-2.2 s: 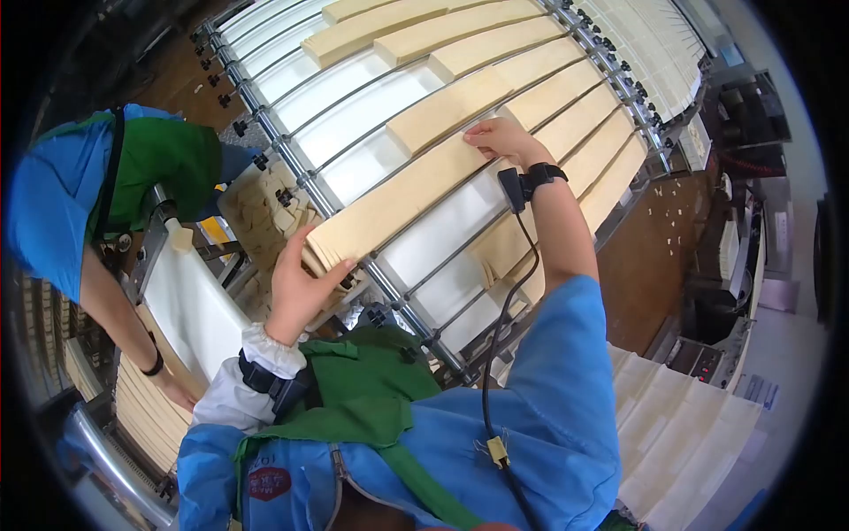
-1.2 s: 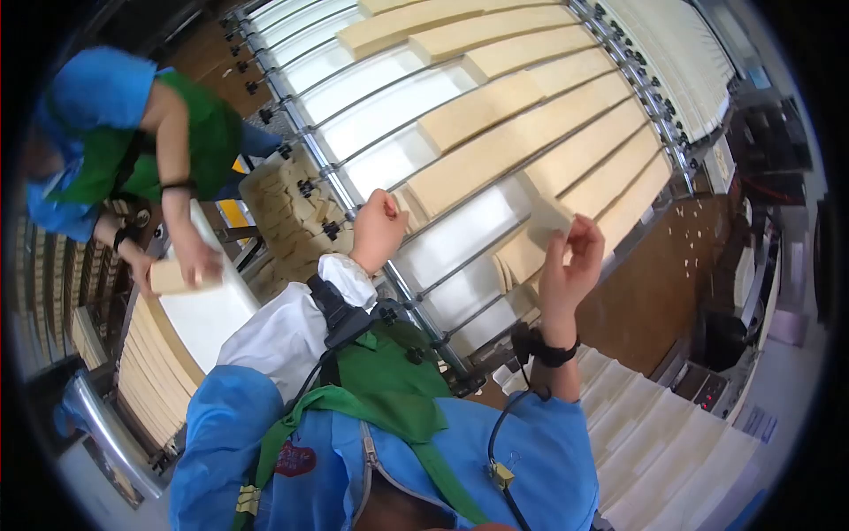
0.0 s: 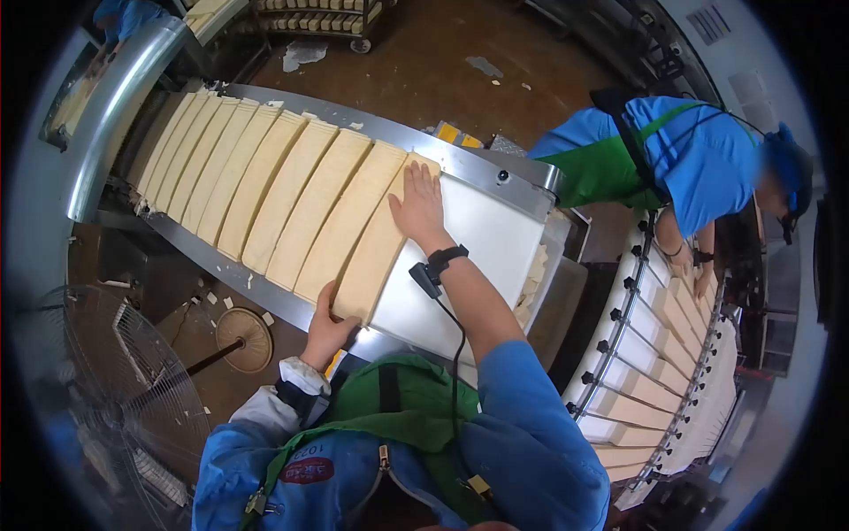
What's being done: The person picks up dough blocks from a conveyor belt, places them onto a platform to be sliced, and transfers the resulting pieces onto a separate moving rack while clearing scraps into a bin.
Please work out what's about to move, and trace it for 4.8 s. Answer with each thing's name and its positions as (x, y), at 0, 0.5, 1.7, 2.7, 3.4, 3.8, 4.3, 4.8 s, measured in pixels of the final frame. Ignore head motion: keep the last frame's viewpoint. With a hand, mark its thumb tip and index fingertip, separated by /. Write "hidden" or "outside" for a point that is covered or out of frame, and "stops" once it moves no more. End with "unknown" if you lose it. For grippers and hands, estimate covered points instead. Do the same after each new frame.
long layered dough block: (381, 243) (402, 258) (630, 341) (650, 356) stops
long layered dough block: hidden hidden hidden (546, 331) (362, 238) (361, 236) (450, 302) (591, 428)
left hand: (357, 320)/(333, 283) (380, 319)/(361, 280) (632, 357)/(645, 329) (582, 332)/(587, 319) (345, 313)/(322, 274) (355, 307)/(329, 277) (386, 323)/(385, 278) (547, 433)/(569, 399)
right hand: (393, 195)/(409, 168) (431, 197)/(459, 184) (656, 356)/(666, 356) (595, 406)/(605, 397) (370, 181)/(389, 152) (378, 172)/(402, 156) (486, 312)/(507, 276) (594, 436)/(614, 420)

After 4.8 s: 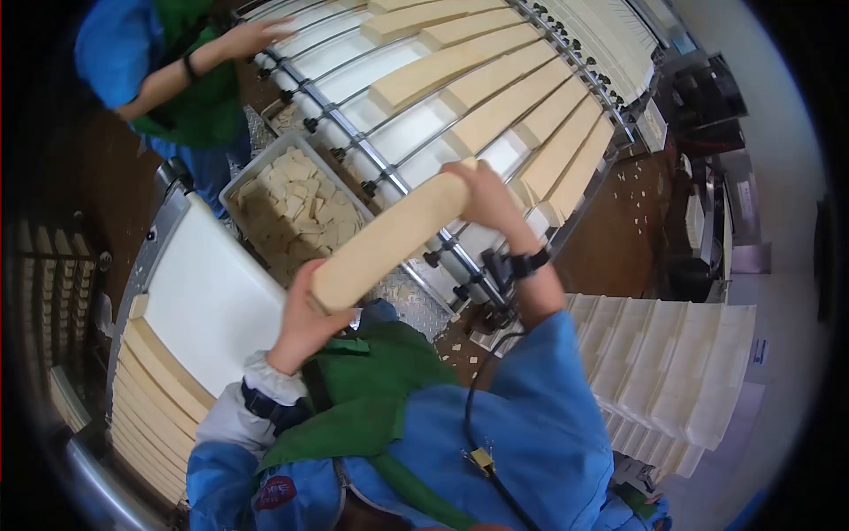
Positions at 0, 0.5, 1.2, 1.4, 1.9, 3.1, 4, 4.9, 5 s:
long layered dough block: (391, 238) (489, 178) (505, 156) stops
long layered dough block: hidden hidden hidden hidden (141, 418) (179, 361) (377, 153) (437, 106) (436, 105)
small dough offcut: hidden (447, 220) (383, 219) hidden hidden hidden hidden hidden hidden
small dough offcut: hidden hidden hidden hidden hidden hidden (319, 199) (344, 162) (346, 163)
left hand: (351, 313)/(324, 264) (459, 230)/(439, 193) (373, 238)/(349, 218) (278, 315)/(256, 306) (230, 421)/(218, 430) (221, 403)/(195, 389) (340, 214)/(308, 176) (355, 166)/(335, 144) (352, 170)/(333, 145)
right hand: (451, 208)/(439, 173) (517, 168)/(518, 139) (449, 208)/(463, 164) (441, 210)/(454, 161) (195, 416)/(171, 401) (190, 320)/(188, 270) (428, 126)/(414, 92) (376, 155)/(396, 117) (372, 154)/(393, 109)

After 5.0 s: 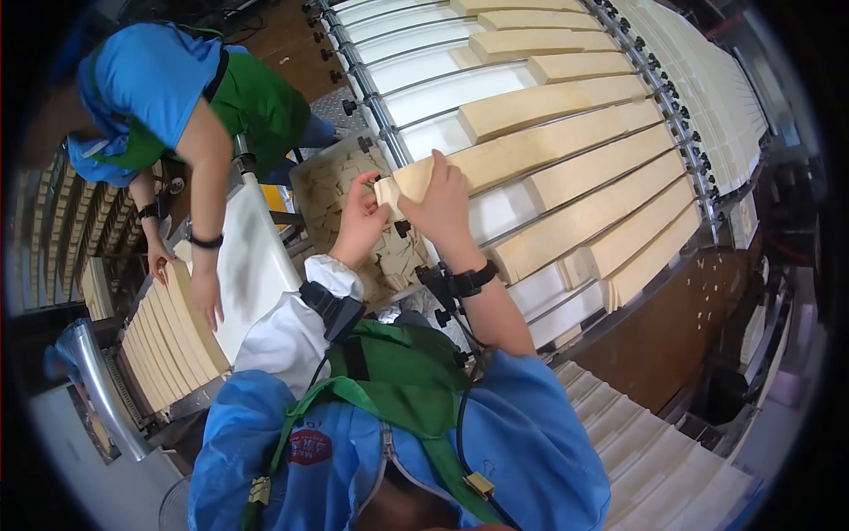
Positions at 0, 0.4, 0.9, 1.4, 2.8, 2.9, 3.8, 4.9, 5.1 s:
long layered dough block: hidden hidden (176, 332) (168, 330) (217, 320) (227, 316) (498, 335) (545, 311) (583, 276)
small dough offcut: (386, 194) (327, 220) hidden hidden hidden hidden hidden hidden hidden
square dough piece: (415, 179) (509, 202) (520, 193) hidden hidden hidden hidden hidden hidden
small dough offcut: hidden hidden hidden hidden hidden hidden (435, 388) (466, 340) (466, 346)
left hand: (385, 206)/(375, 174) (298, 246)/(280, 227) (285, 295)/(277, 280) (221, 363)/(206, 362) (230, 351)/(213, 329) (233, 344)/(216, 323) (446, 405)/(447, 355) (471, 351)/(473, 319) (465, 352)/(476, 316)
right hand: (406, 197)/(441, 152) (495, 217)/(528, 180) (499, 206)/(549, 180) (196, 310)/(181, 296) (257, 296)/(245, 275) (271, 293)/(259, 273) (549, 269)/(572, 268) (491, 361)/(512, 350) (483, 353)/(515, 327)

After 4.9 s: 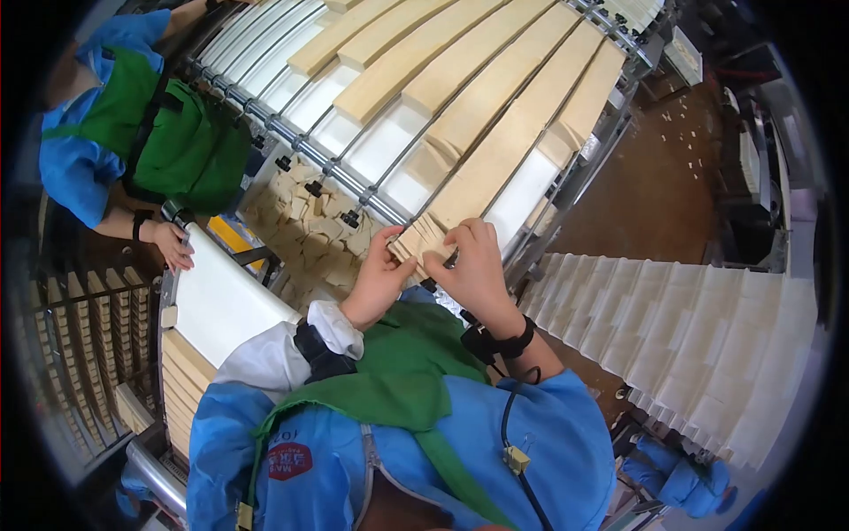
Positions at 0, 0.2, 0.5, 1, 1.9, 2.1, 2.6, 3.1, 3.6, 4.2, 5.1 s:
long layered dough block: (475, 186) (500, 133) stops
long layered dough block: hidden hidden hidden hidden (193, 376) (201, 372) (215, 361) (247, 319) (374, 252) (489, 223) (519, 176)
small dough offcut: (407, 251) (409, 256) (322, 252) hidden hidden hidden hidden hidden hidden hidden hidden
square dough piece: (431, 234) (432, 228) (413, 175) (399, 108) hidden hidden hidden hidden (439, 139) stops
small dough offcut: hidden hidden hidden hidden hidden hidden hidden hidden hidden (465, 285) (461, 264)
left hand: (416, 258)/(405, 228) (411, 262)/(404, 222) (314, 265)/(299, 227) (260, 318)/(245, 297) (239, 396)/(229, 399) (237, 400)/(228, 407) (233, 399)/(229, 397) (235, 384)/(216, 374) (300, 343)/(274, 299) (474, 284)/(459, 253) (450, 267)/(441, 254)
right hand: (435, 255)/(451, 235) (422, 252)/(440, 210) (405, 197)/(421, 151) (397, 125)/(399, 100) (187, 358)/(166, 354) (185, 381)/(169, 369) (172, 360)/(164, 346) (203, 321)/(191, 282) (377, 229)/(358, 193) (525, 133)/(550, 136) (491, 243)/(502, 191)

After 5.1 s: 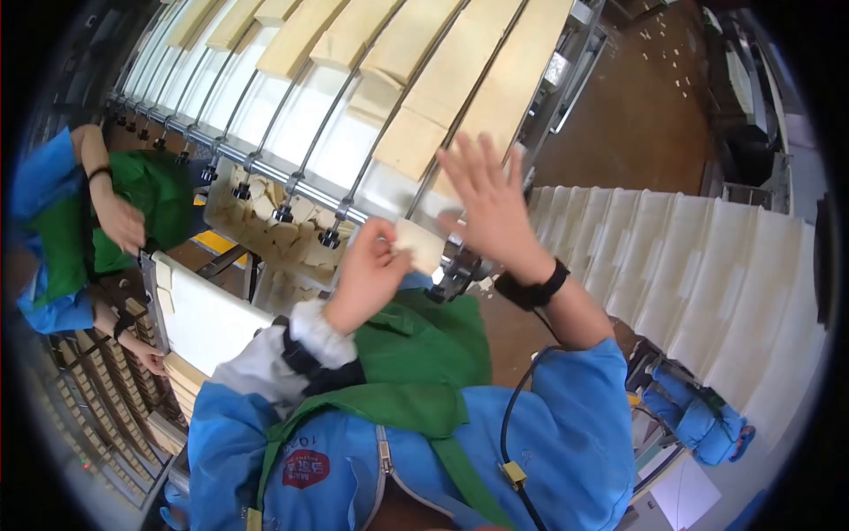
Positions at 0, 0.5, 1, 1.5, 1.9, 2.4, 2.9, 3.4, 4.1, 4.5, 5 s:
left hand: (405, 253)/(391, 240) (333, 345)/(321, 323) (437, 333)/(436, 322) (612, 366)/(614, 360) (636, 354)/(636, 348) (698, 324)/(695, 318) (725, 230)/(721, 225) (738, 144)/(733, 140) (741, 57)/(737, 53) (711, 22)/(707, 21) outside
right hand: (453, 212)/(452, 147) (417, 283)/(435, 242) (504, 372)/(516, 372) (598, 408)/(600, 404) (603, 410)/(600, 409) (647, 368)/(646, 368) (711, 290)/(710, 289) (737, 189)/(737, 190) (741, 119)/(740, 120) (732, 32)/(730, 32) (726, 40)/(724, 41)

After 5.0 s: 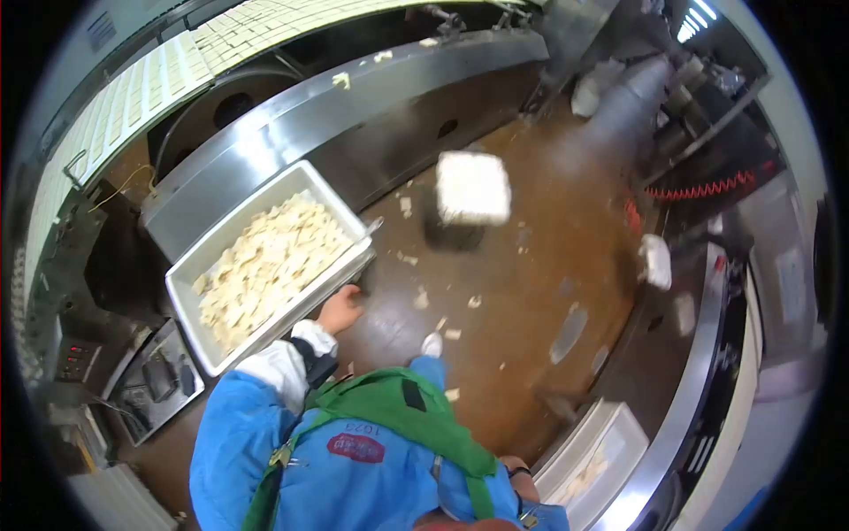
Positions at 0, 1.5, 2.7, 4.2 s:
bunch of cut dough squares: hidden hidden (271, 10) (242, 7)
left hand: (359, 313)/(354, 295) (322, 69)/(320, 71) (215, 28)/(209, 32) (235, 9)/(239, 9)
right hand: (496, 458)/(496, 454) outside (272, 5)/(278, 5) (236, 8)/(233, 12)

